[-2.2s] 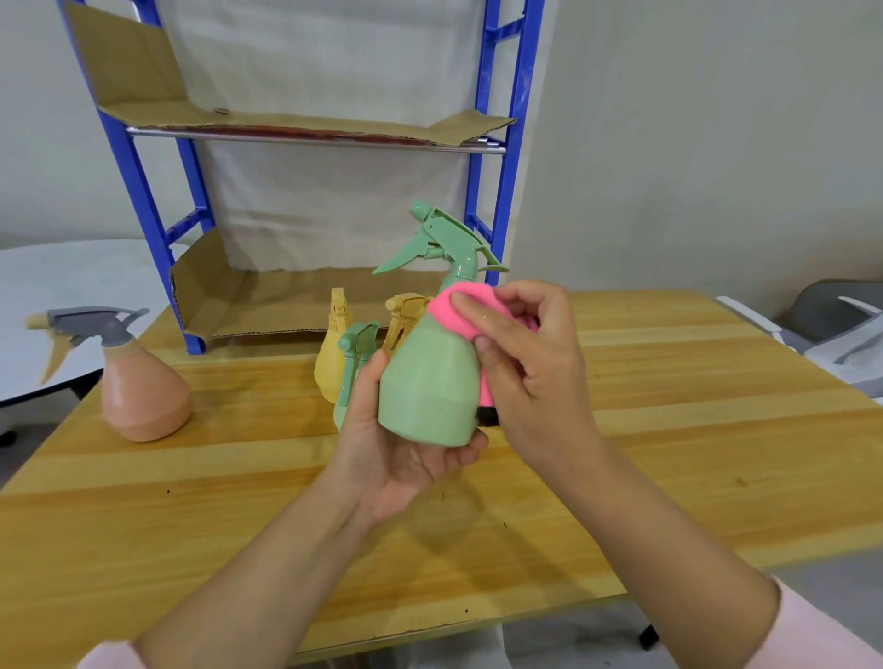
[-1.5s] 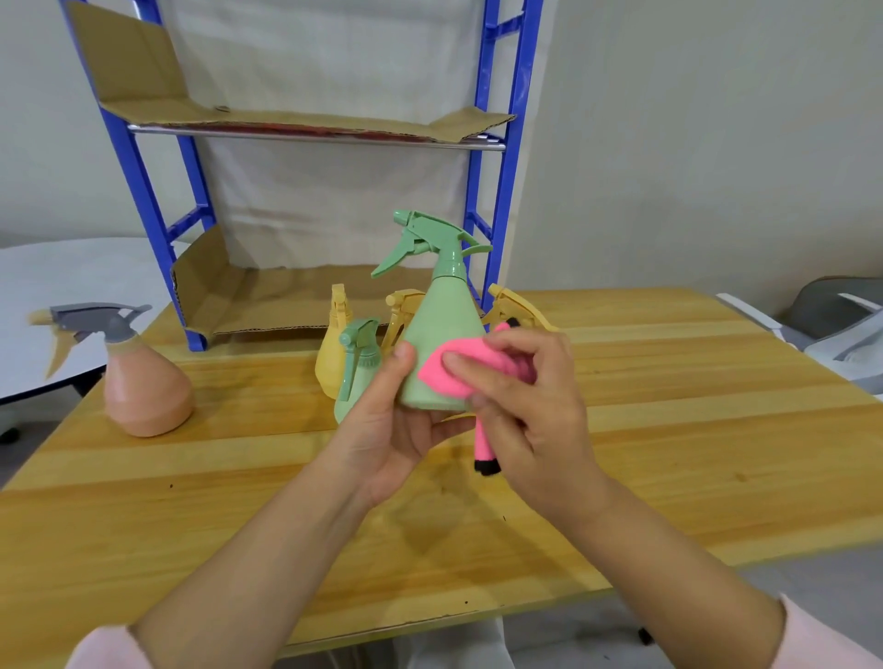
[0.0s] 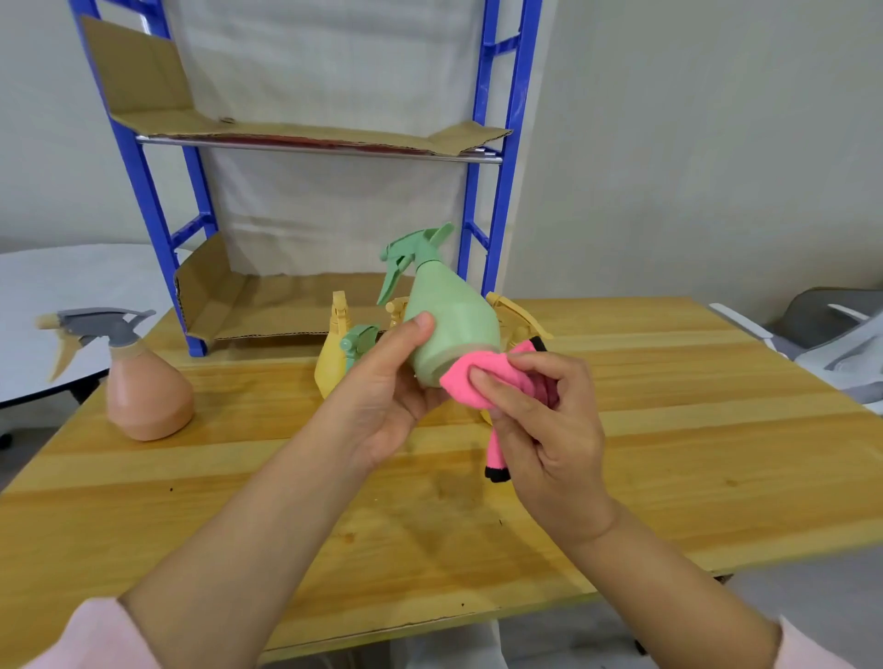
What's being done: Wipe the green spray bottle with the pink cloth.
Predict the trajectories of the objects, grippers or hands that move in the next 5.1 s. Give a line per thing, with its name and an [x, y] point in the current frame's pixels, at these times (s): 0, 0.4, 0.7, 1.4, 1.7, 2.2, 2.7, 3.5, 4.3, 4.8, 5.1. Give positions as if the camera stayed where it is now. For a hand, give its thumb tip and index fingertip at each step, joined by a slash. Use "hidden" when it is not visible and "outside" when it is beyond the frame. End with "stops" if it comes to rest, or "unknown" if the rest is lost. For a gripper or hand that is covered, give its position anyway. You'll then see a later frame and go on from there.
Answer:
green spray bottle: [446, 309] [453, 301] [427, 284] [126, 408] [106, 424] [98, 432] [110, 435] stops
green spray bottle with round sticker: [359, 352] [359, 352] [359, 352] [359, 352] [359, 352] [359, 352] [359, 352] [357, 383] [377, 340] [392, 353] [389, 347]
pink cloth with black trim: [491, 382] [476, 371] [490, 366] [318, 423] [309, 431] [343, 436] [435, 422] [462, 418] [409, 370] [422, 359] [420, 357]
left hand: [435, 319]/[451, 319] [446, 304]/[469, 318] [430, 293]/[431, 296] [173, 465]/[103, 399] [148, 480]/[76, 417] [142, 491]/[46, 448] [360, 442]/[312, 377] [385, 434]/[357, 388] [366, 369]/[388, 365] [369, 368]/[402, 368] [366, 361]/[414, 361]
right hand: [494, 392]/[485, 361] [464, 369]/[456, 354] [479, 360]/[467, 355] [311, 435]/[299, 413] [304, 446]/[296, 418] [342, 448]/[332, 420] [438, 434]/[430, 406] [461, 428]/[454, 402] [418, 380]/[392, 346] [430, 368]/[410, 335] [430, 368]/[408, 336]

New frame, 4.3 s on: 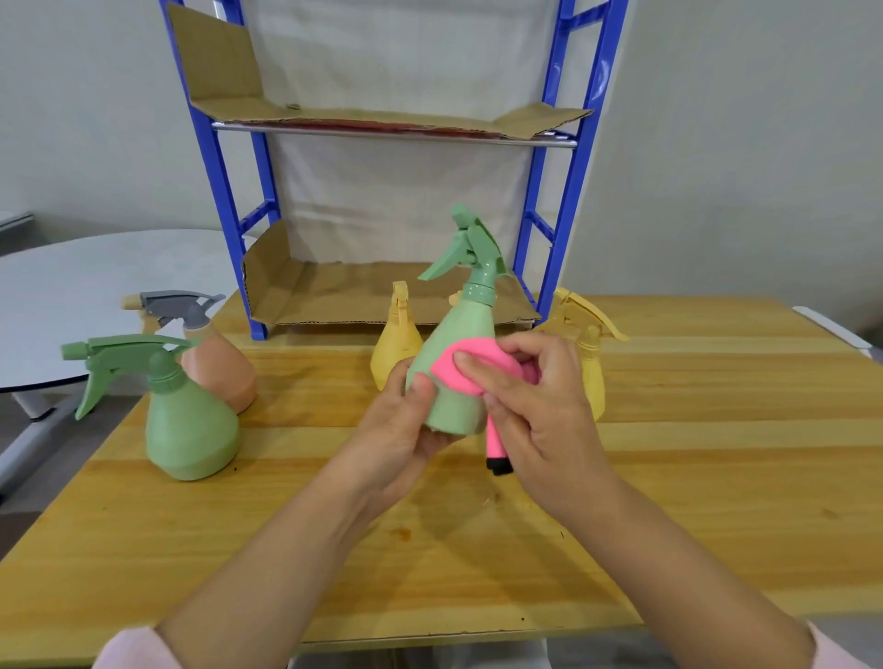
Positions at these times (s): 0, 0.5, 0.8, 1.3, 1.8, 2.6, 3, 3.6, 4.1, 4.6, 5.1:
green spray bottle with round sticker: [459, 339] [468, 355] [465, 348] [473, 334] [473, 329] [479, 339] [472, 327] [473, 336] [478, 349] [458, 329] [464, 348]
pink cloth with black trim: [481, 371] [495, 360] [492, 357] [494, 377] [489, 392] [502, 363] [488, 393] [500, 382] [524, 314] [486, 359] [494, 339]
left hand: [440, 368]/[451, 362] [436, 365]/[466, 365] [432, 357]/[480, 360] [466, 371]/[474, 355] [441, 361]/[458, 342] [435, 351]/[470, 347] [460, 365]/[475, 354] [438, 354]/[475, 354] [465, 386]/[473, 353] [451, 360]/[474, 340] [450, 374]/[475, 348]
right hand: [490, 382]/[465, 344] [502, 370]/[483, 334] [502, 369]/[481, 334] [502, 389]/[482, 351] [491, 406]/[472, 370] [507, 380]/[491, 339] [487, 400]/[466, 371] [502, 402]/[492, 355] [529, 330]/[522, 293] [495, 381]/[477, 335] [502, 356]/[488, 314]

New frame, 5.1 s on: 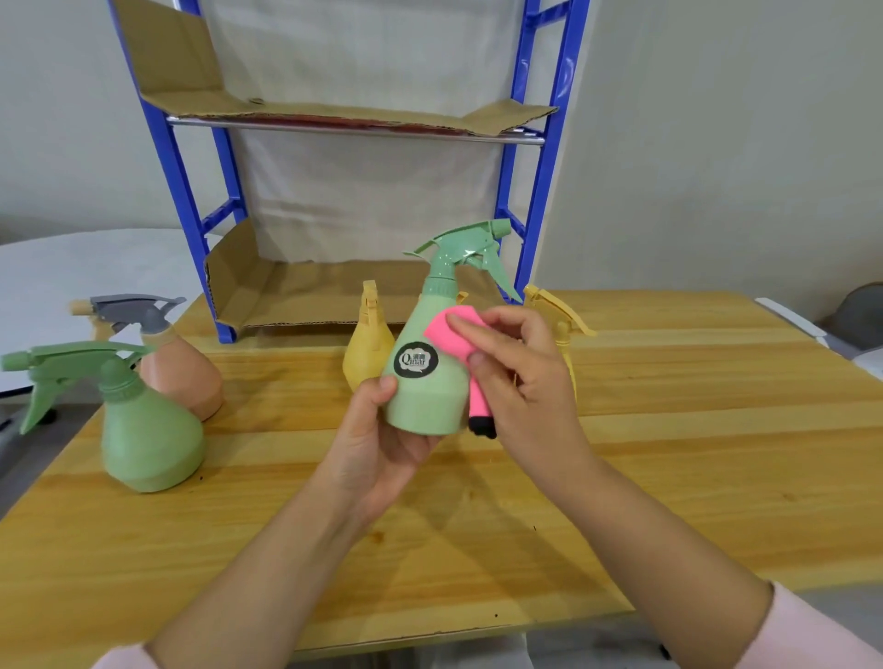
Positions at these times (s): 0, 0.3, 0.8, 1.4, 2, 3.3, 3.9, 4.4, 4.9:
green spray bottle with round sticker: [430, 348] [436, 341] [423, 322] [441, 356] [441, 362] [435, 354] [440, 366] [435, 363] [392, 327]
pink cloth with black trim: [461, 338] [465, 342] [458, 398] [466, 323] [491, 276] [565, 260] [482, 310] [467, 328] [471, 366]
left hand: [414, 375]/[443, 347] [401, 357]/[446, 345] [397, 361]/[432, 342] [419, 375]/[451, 361] [417, 384]/[453, 360] [466, 403]/[425, 354] [472, 409]/[417, 356] [465, 406]/[419, 364] [406, 331]/[403, 342]
right hand: [469, 354]/[454, 313] [475, 359]/[455, 322] [459, 412]/[438, 377] [476, 336]/[456, 299] [506, 295]/[499, 248] [583, 276]/[583, 236] [480, 317]/[477, 296] [461, 332]/[460, 313] [487, 375]/[472, 338]

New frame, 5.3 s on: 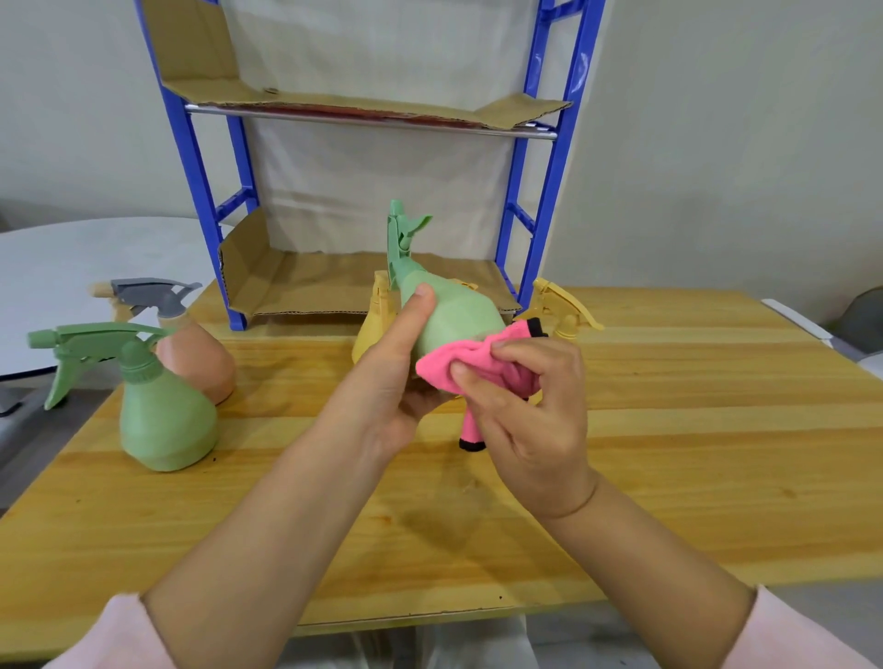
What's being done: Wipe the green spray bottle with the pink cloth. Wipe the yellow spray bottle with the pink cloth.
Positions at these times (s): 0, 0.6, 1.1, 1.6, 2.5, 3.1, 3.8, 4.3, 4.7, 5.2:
green spray bottle with round sticker: [444, 310] [427, 313] [322, 296] [287, 330] [265, 330] stops
yellow spray bottle: [374, 327] [374, 327] [374, 327] [374, 327] [374, 327] [377, 325] [343, 301] [391, 337] [401, 312] [408, 296]
pink cloth with black trim: [477, 366] [501, 327] [444, 369] [445, 384] [449, 393] [479, 389] [466, 365] [427, 298] [441, 345] [450, 384]
left hand: [436, 290]/[464, 320] [419, 275]/[444, 303] [330, 284]/[328, 294] [323, 354]/[273, 336] [311, 373]/[310, 346] [407, 374]/[357, 319] [375, 355]/[358, 308] [411, 390]/[417, 331] [394, 342]/[418, 325] [412, 326]/[424, 316]
right hand: [468, 364]/[467, 351] [496, 321]/[483, 313] [442, 368]/[435, 358] [445, 394]/[432, 370] [446, 405]/[436, 382] [482, 400]/[469, 376] [467, 378]/[457, 349] [440, 316]/[424, 271] [453, 365]/[429, 322] [448, 393]/[422, 374]

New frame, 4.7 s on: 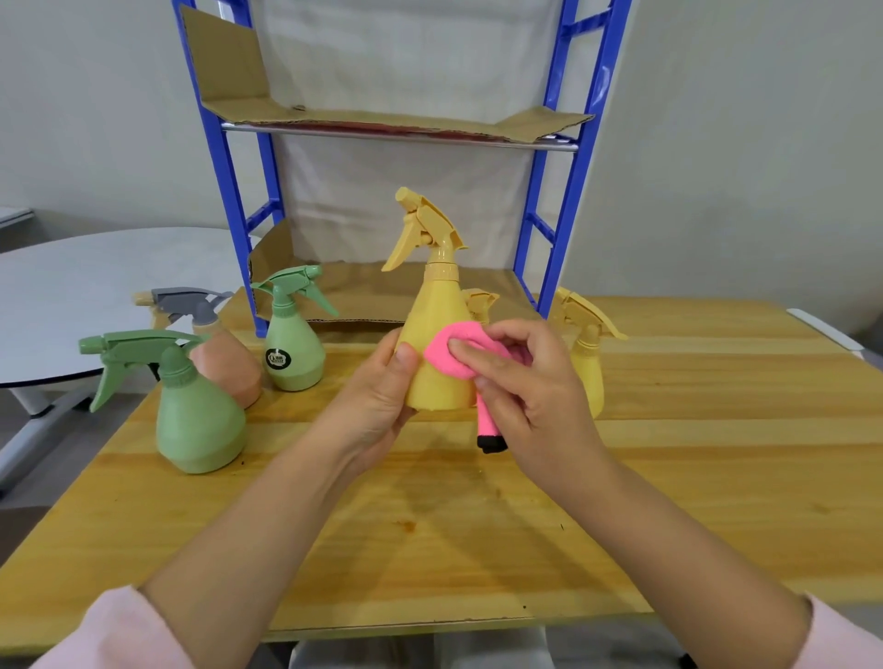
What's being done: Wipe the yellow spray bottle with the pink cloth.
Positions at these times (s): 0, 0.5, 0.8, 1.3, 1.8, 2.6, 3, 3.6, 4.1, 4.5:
yellow spray bottle: [439, 324] [449, 303] [475, 342] [462, 312] [513, 334] [482, 327] [497, 321] [489, 314] [503, 328] [497, 319]
pink cloth with black trim: [468, 355] [475, 393] [485, 332] [487, 384] [492, 246] [496, 364] [504, 354] [502, 366] [519, 314] [496, 375]
left hand: [425, 352]/[443, 335] [442, 336]/[448, 326] [451, 376]/[468, 355] [439, 347]/[455, 341] [462, 389]/[481, 369] [475, 386]/[458, 338] [485, 404]/[458, 327] [491, 399]/[441, 317] [490, 419]/[459, 311] [482, 412]/[452, 309]
right hand: [479, 374]/[456, 332] [473, 402]/[449, 383] [495, 345]/[473, 311] [494, 406]/[478, 364] [502, 266]/[489, 227] [498, 383]/[489, 344] [513, 374]/[504, 331] [510, 383]/[503, 347] [529, 335]/[521, 289] [503, 388]/[491, 353]

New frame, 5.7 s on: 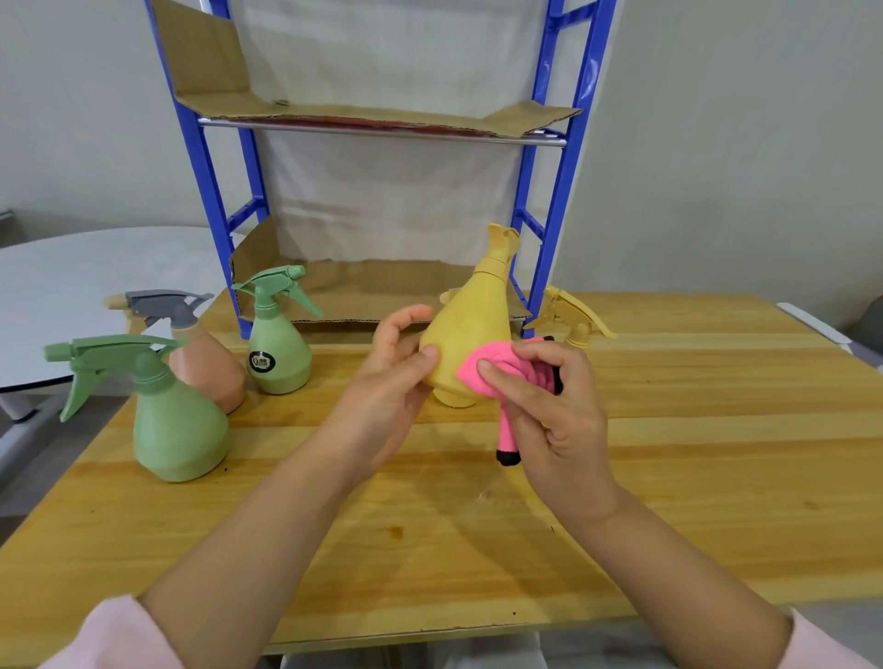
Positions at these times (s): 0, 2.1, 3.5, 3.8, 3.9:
yellow spray bottle: [472, 319] [474, 360] [452, 328] [441, 304] [437, 293]
pink cloth with black trim: [504, 375] [515, 263] [472, 285] [470, 352] [462, 381]
left hand: [443, 355]/[442, 315] [475, 440]/[454, 333] [430, 343]/[450, 340] [420, 320]/[449, 332] [413, 304]/[446, 321]
right hand: [508, 387]/[490, 355] [520, 257]/[513, 247] [494, 293]/[474, 259] [462, 361]/[457, 327] [453, 393]/[437, 356]

